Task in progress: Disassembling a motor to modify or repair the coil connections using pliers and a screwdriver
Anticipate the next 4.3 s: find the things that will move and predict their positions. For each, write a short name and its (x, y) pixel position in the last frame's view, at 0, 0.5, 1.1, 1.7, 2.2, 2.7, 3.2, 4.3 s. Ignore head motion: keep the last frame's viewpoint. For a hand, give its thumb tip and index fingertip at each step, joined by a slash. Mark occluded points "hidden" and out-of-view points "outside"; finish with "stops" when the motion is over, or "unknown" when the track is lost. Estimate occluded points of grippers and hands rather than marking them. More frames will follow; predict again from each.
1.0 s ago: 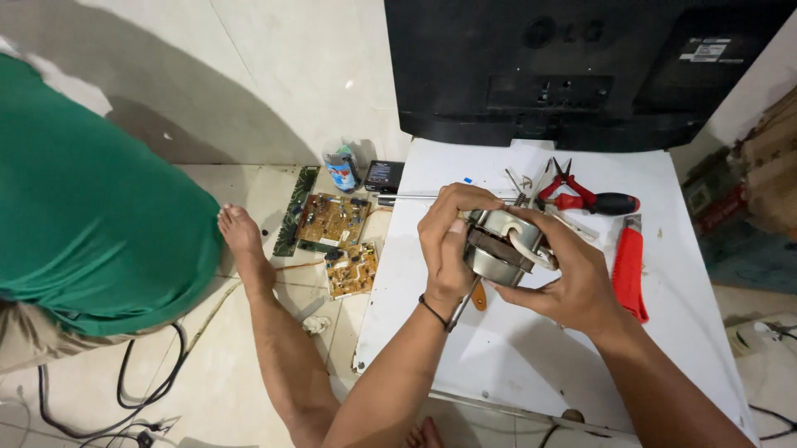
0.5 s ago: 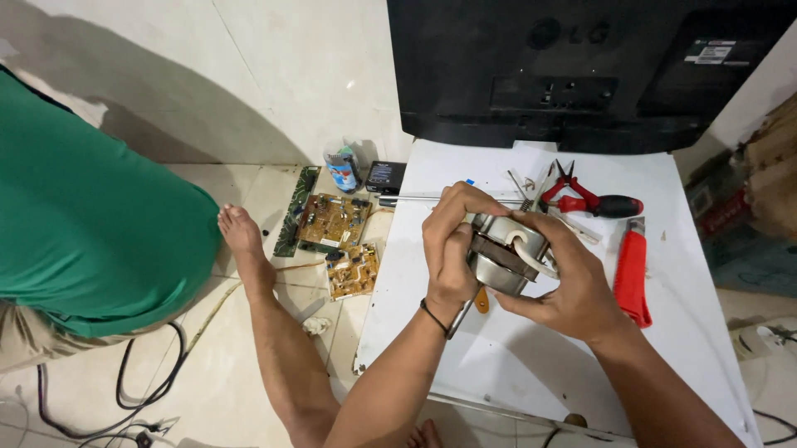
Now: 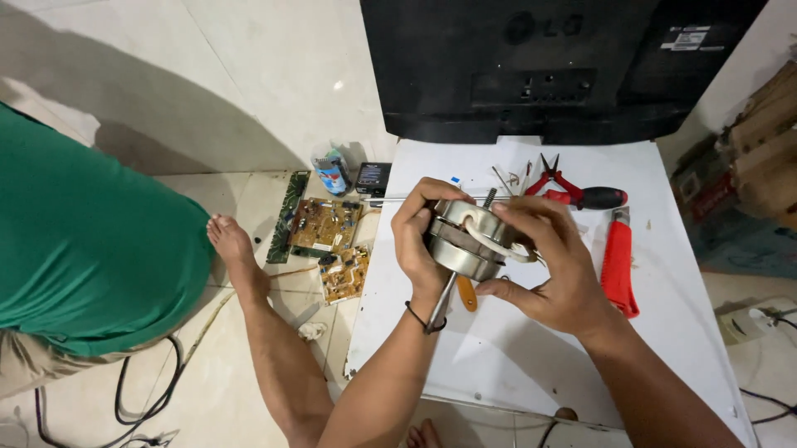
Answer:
silver electric fan motor: (470, 240) (470, 237) (477, 242) (486, 244) (562, 185) (544, 188) (513, 210) (519, 227)
left hand: (433, 215)/(466, 199) (437, 213)/(467, 195) (441, 221)/(472, 202) (450, 213)/(482, 206) (543, 228)/(516, 180) (567, 215)/(516, 150) (532, 237)/(501, 182) (535, 245)/(534, 218)
right hand: (470, 286)/(495, 212) (518, 233)/(518, 228) (479, 285)/(500, 214) (473, 277)/(499, 213) (520, 217)/(599, 176) (535, 213)/(575, 190) (542, 222)/(540, 165) (550, 221)/(548, 196)

